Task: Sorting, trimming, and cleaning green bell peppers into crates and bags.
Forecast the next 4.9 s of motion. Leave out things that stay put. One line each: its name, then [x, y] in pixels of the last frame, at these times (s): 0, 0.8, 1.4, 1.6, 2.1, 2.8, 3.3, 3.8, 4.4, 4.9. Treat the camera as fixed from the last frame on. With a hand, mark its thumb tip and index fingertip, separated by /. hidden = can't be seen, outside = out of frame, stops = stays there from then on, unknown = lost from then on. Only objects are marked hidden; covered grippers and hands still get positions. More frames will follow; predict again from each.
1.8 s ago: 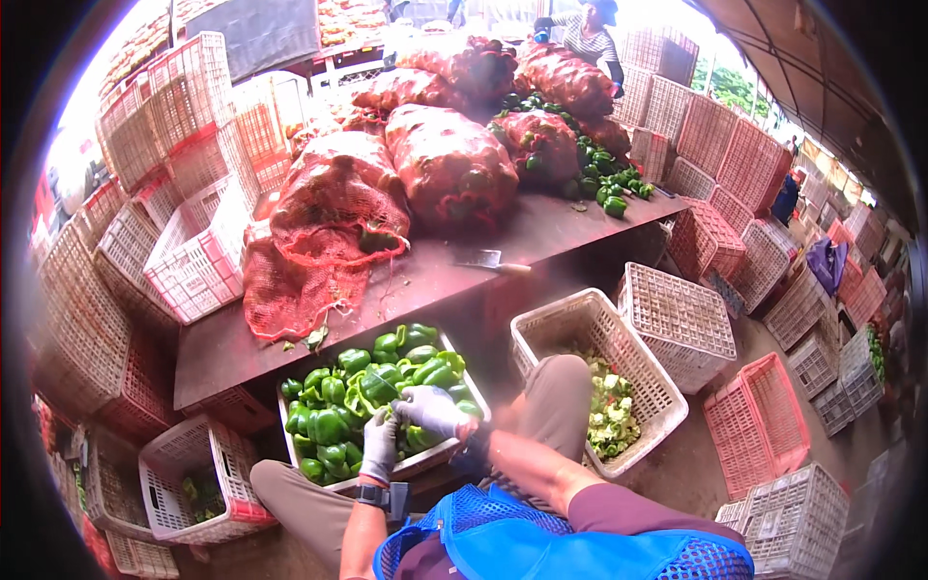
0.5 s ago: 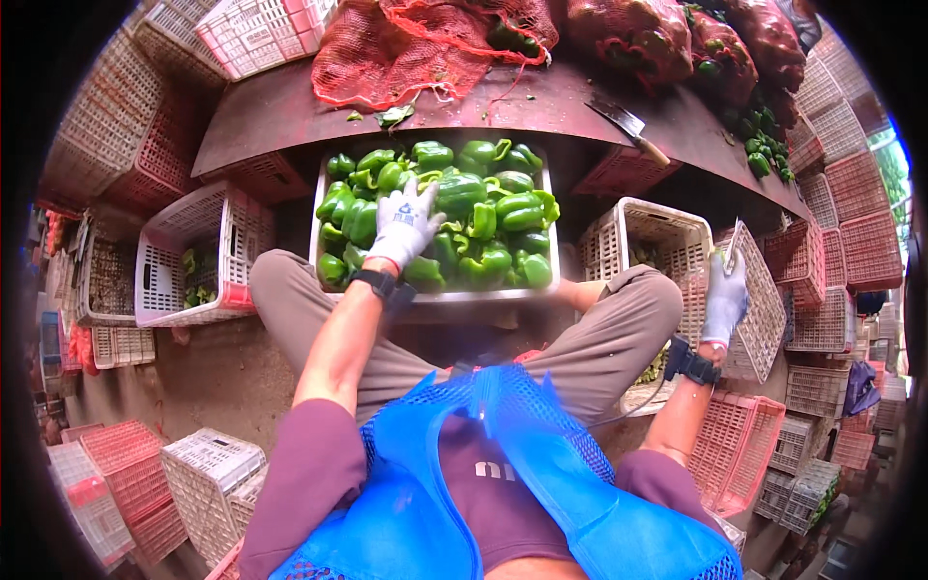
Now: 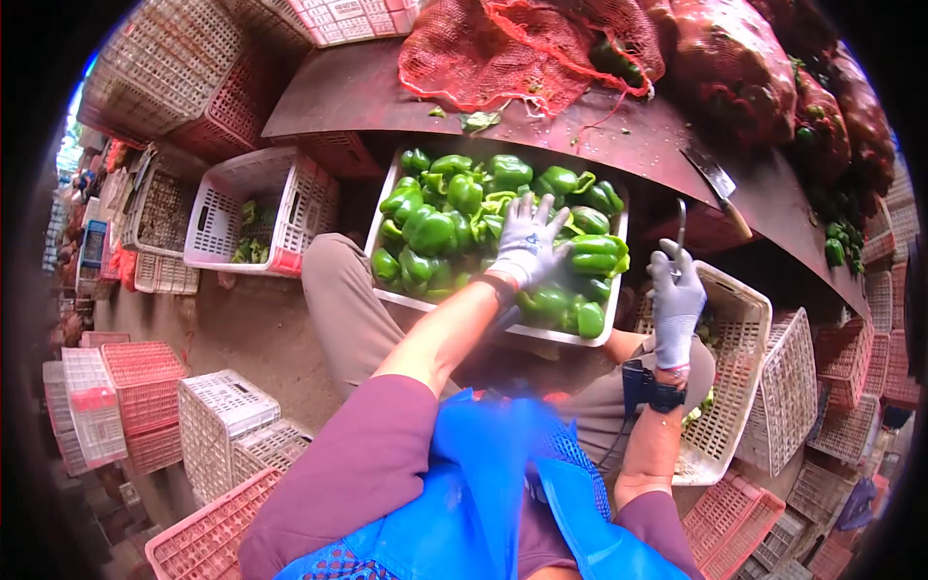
small curved paring knife: [680, 232] [611, 219] [605, 190] [654, 140] [636, 138] stops
left hand: [569, 245]/[563, 210] [448, 212]/[434, 189] [444, 216]/[432, 190] [451, 213]/[441, 186] [445, 215]/[425, 188] [455, 208]/[444, 179] [409, 225]/[397, 202] [415, 227]/[400, 200] [422, 225]/[404, 198] [413, 228]/[393, 201]
right hand: [655, 253]/[660, 245] [604, 237]/[609, 234] [605, 207]/[612, 204] [649, 152]/[660, 155] [432, 186]/[443, 151] [460, 193]/[476, 155] [419, 220]/[425, 187] [425, 198]/[429, 165] [436, 184]/[446, 146] [485, 212]/[494, 173]

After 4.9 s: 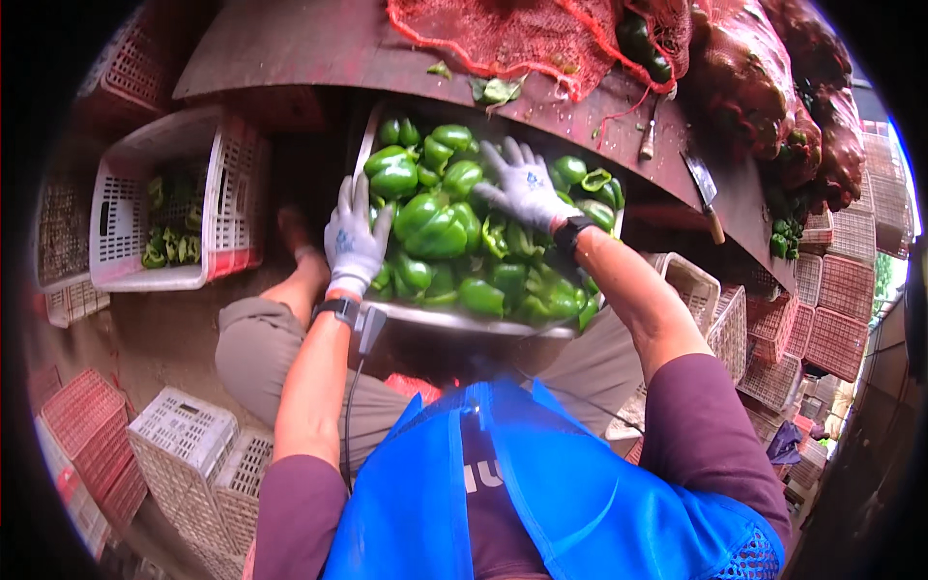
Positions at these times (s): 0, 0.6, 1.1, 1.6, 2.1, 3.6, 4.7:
cleaver with wooden handle: [703, 188] [703, 188] [703, 188] [703, 188] [703, 188] [703, 188] [626, 143]
metal tray of green peppers: [486, 222] [486, 222] [486, 222] [488, 223] [487, 240] [495, 248] [495, 248]
large green bell pepper: [639, 43] [639, 43] [639, 43] [639, 43] [639, 43] [490, 115] [549, 108]
left hand: [389, 210]/[362, 175] [441, 189]/[430, 149] [470, 189]/[462, 146] [347, 160]/[364, 176] [337, 216]/[353, 218] [532, 99]/[534, 92] [588, 96]/[554, 89]
right hand: [477, 191]/[488, 143] [532, 193]/[549, 153] [541, 198]/[565, 158] [617, 236]/[589, 233] [631, 233]/[628, 236] [589, 126]/[599, 90] [634, 195]/[635, 177]

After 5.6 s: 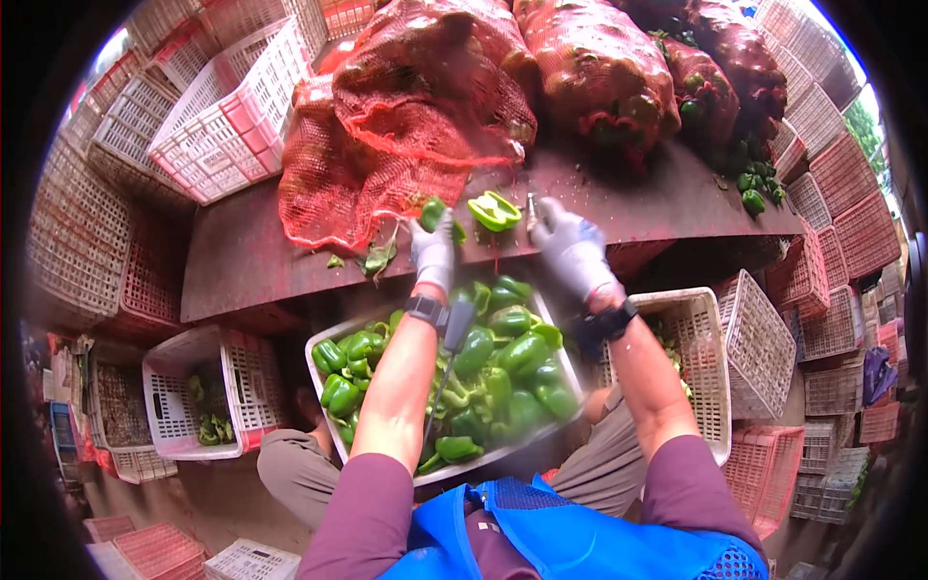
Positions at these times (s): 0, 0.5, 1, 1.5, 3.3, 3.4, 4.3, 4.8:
cleaver with wooden handle: [569, 218] [602, 210] stops
large green bell pepper: [438, 219] [446, 219] [413, 230] [422, 267] [375, 334] [377, 334] hidden hidden
pale pepper core with stem: hidden hidden hidden hidden [489, 346] [488, 346] [532, 320] [625, 252]
left hand: [448, 210]/[415, 217] [450, 215]/[438, 204] [428, 243]/[419, 217] [437, 303]/[433, 273] [370, 337]/[365, 314] [371, 336]/[366, 313] [392, 331]/[380, 314] [392, 294]/[379, 273]
right hand: [539, 227]/[544, 210] [534, 191]/[525, 166] [430, 240]/[421, 200] [440, 311]/[439, 281] [483, 360]/[467, 328] [483, 358]/[468, 326] [531, 328]/[539, 292] [659, 274]/[636, 220]

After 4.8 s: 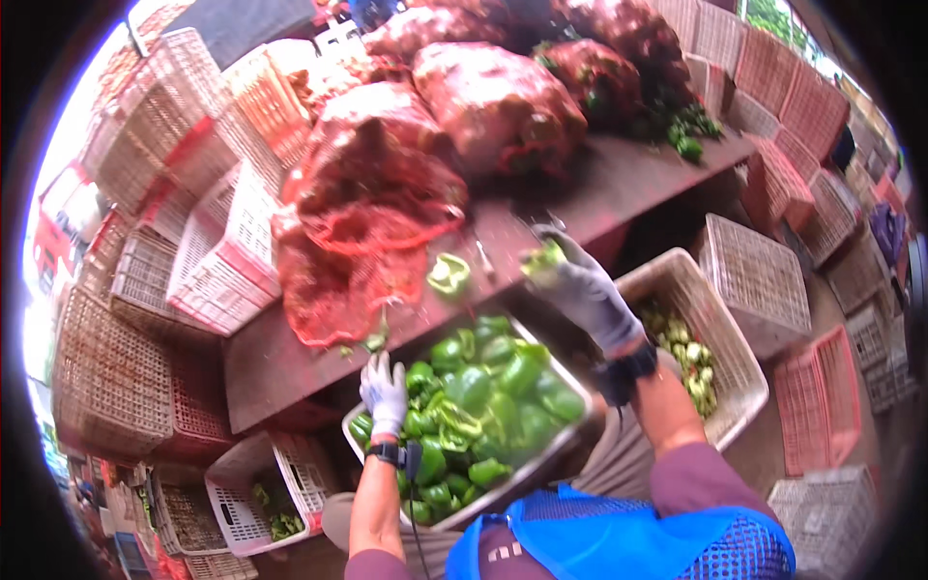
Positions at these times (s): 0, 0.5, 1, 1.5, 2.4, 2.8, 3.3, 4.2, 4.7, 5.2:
green bell pepper half: [450, 274] [458, 279] [429, 261] [433, 393] [486, 441] [460, 441] [526, 435] hidden hidden hidden
pale pepper core with stem: [542, 262] [587, 264] hidden hidden hidden hidden hidden hidden hidden hidden
left hand: [403, 366]/[389, 353] [464, 314]/[441, 293] [432, 275]/[429, 273] [419, 423]/[427, 405] [467, 467]/[471, 444] [453, 458]/[462, 437] [505, 428]/[511, 417] [545, 440]/[538, 409] [551, 444]/[550, 410] [556, 442]/[552, 421]
right hand: [573, 266]/[545, 234] [595, 271]/[598, 236] [608, 283]/[612, 260] [459, 368]/[447, 341] [574, 315]/[569, 300] [517, 417]/[498, 364] [549, 393]/[571, 357] [541, 376]/[562, 347] [546, 374]/[565, 351] [498, 349]/[514, 318]

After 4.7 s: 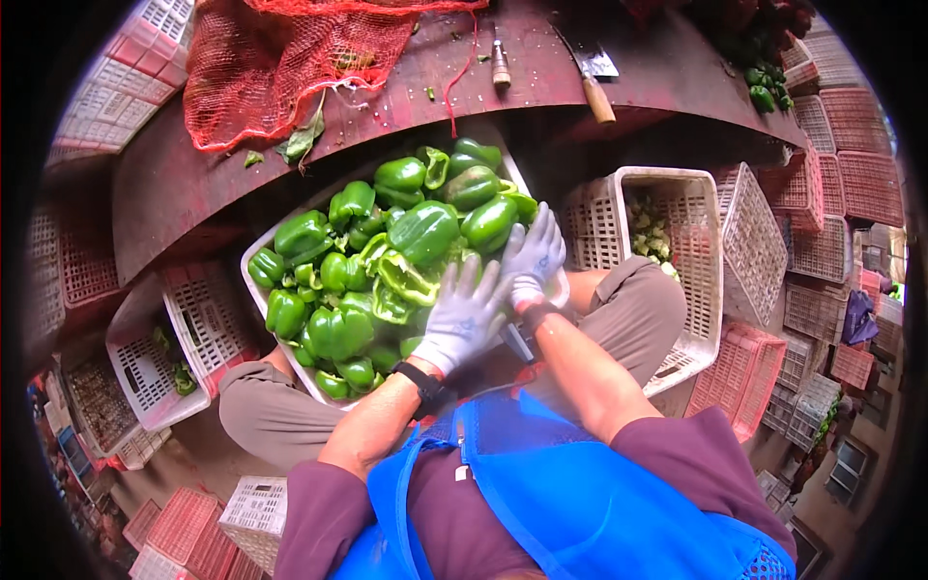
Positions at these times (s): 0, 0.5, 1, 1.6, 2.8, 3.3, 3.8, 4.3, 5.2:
small green bell pepper: hidden hidden hidden hidden hidden hidden hidden outside [354, 71]
left hand: [499, 318]/[510, 276] [506, 317]/[505, 288] [506, 315]/[508, 284] [326, 131]/[302, 100] [330, 140]/[308, 110] [330, 142]/[306, 111] [331, 137]/[309, 109] [339, 92]/[305, 64] [327, 62]/[356, 54]
right hand: [513, 224]/[546, 203] [459, 173]/[491, 138] [463, 172]/[492, 141] outside outside outside outside outside [493, 46]/[493, 26]

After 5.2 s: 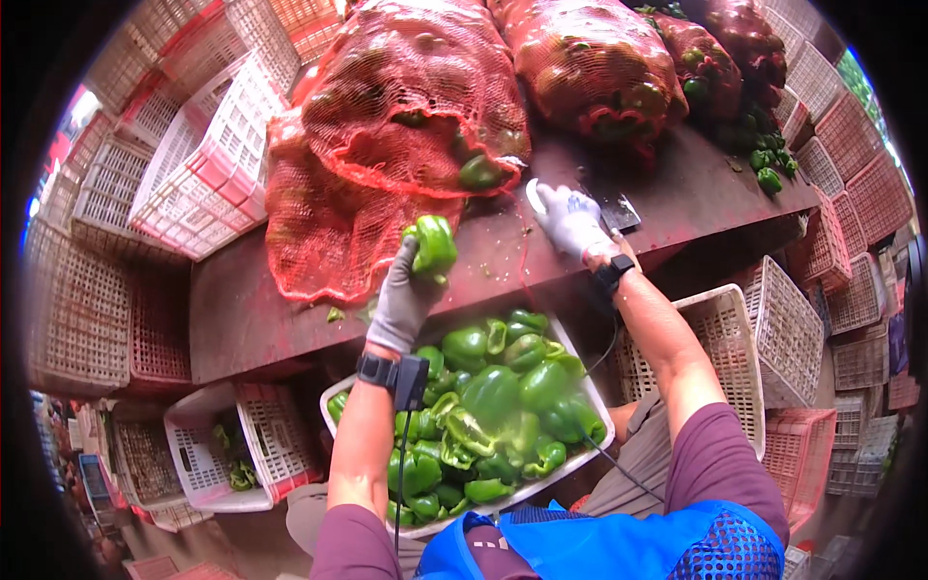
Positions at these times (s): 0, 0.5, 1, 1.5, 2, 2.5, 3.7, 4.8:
small curved paring knife: hidden [506, 240] [440, 462] [443, 480] hidden hidden [472, 427] [710, 291]
small green bell pepper: [431, 246] [397, 373] [424, 460] [427, 451] [428, 473] [448, 494] [473, 489] [348, 463]
left hand: [408, 237]/[431, 230] [366, 373]/[395, 365] [389, 461]/[423, 450] [405, 462]/[427, 451] [403, 476]/[430, 480] [429, 491]/[449, 487] [502, 500]/[460, 462] [375, 473]/[342, 444]
right hand: [542, 211]/[540, 189] [504, 299]/[504, 279] [483, 467]/[462, 460] [480, 483]/[460, 468] [469, 478]/[442, 455] [473, 493]/[452, 476] [474, 458]/[471, 436] [690, 345]/[697, 324]

